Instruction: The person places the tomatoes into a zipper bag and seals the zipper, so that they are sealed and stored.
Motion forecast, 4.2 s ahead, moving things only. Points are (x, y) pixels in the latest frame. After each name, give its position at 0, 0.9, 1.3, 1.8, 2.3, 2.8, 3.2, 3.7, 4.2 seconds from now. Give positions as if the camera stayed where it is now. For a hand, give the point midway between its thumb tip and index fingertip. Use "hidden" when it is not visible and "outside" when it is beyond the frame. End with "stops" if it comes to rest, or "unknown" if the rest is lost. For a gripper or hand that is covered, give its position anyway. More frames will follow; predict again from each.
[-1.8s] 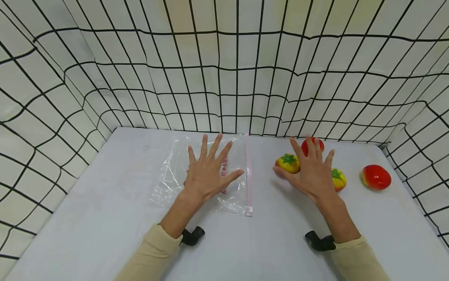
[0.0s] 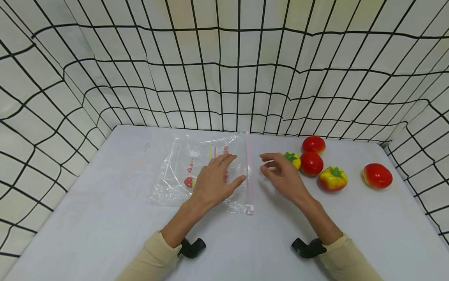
clear zipper bag: (206, 173) (206, 173) (205, 173) (205, 172) (206, 172) (210, 167) stops
left hand: (232, 167) (230, 171) (227, 174) (231, 171) (229, 171) (226, 169) (221, 175) (222, 176) (224, 172)
right hand: (252, 163) (244, 168) stops

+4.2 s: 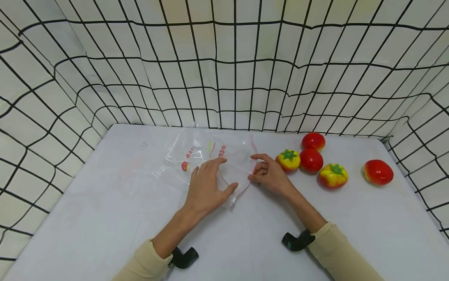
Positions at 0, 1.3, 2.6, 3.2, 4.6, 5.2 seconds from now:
right hand: (242, 167) (241, 167) (244, 164) (251, 159) (279, 147) (282, 150)

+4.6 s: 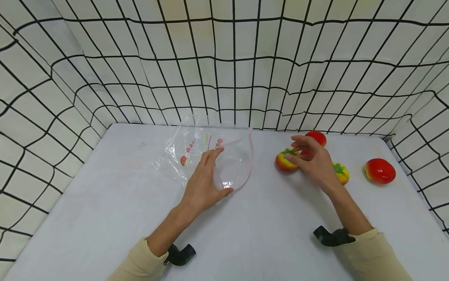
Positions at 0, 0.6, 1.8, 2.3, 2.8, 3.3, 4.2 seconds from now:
yellow-red tomato with green stem: (288, 161) (288, 161) (278, 162) (275, 163) (273, 163) (270, 161) (262, 159)
right hand: (280, 147) (283, 149) (271, 160) (266, 163) (266, 162) (265, 160) (257, 160)

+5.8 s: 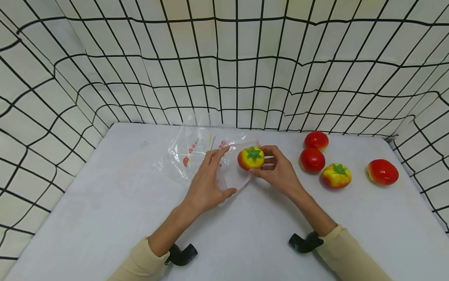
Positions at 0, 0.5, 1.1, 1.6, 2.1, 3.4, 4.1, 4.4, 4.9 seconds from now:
yellow-red tomato with green stem: (250, 158) (251, 161) (236, 160) (228, 154) stops
right hand: (247, 160) (247, 162) (243, 160) (244, 158) (252, 155) (276, 148) (285, 148) (290, 147) (298, 147)

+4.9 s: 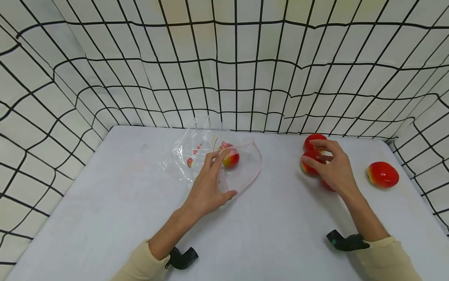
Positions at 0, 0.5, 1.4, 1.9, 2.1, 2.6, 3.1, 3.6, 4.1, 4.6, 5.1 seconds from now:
red tomato with green stem: (312, 163) (312, 163) (312, 163) (312, 162) (310, 163) (303, 158) (292, 158) (285, 159) (283, 161) (274, 163) (267, 165)
right hand: (298, 150) (305, 152) (304, 162) (304, 163) (303, 163) (298, 159) (288, 159) (281, 160) (278, 163) (270, 164) (263, 167)

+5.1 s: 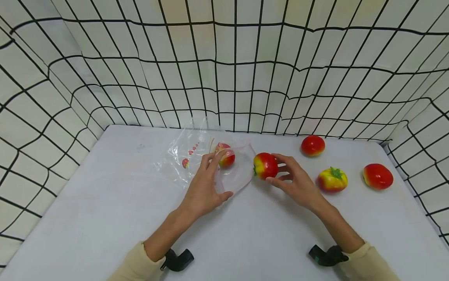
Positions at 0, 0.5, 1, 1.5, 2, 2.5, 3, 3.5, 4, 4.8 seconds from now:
red tomato with green stem: (266, 166) (259, 167) (254, 164) (251, 163) (249, 161) (245, 162) (237, 158) (232, 152) stops
right hand: (261, 168) (256, 168) (250, 167) (246, 165) (244, 163) (241, 166) (236, 166) (231, 166) (237, 166) (259, 163)

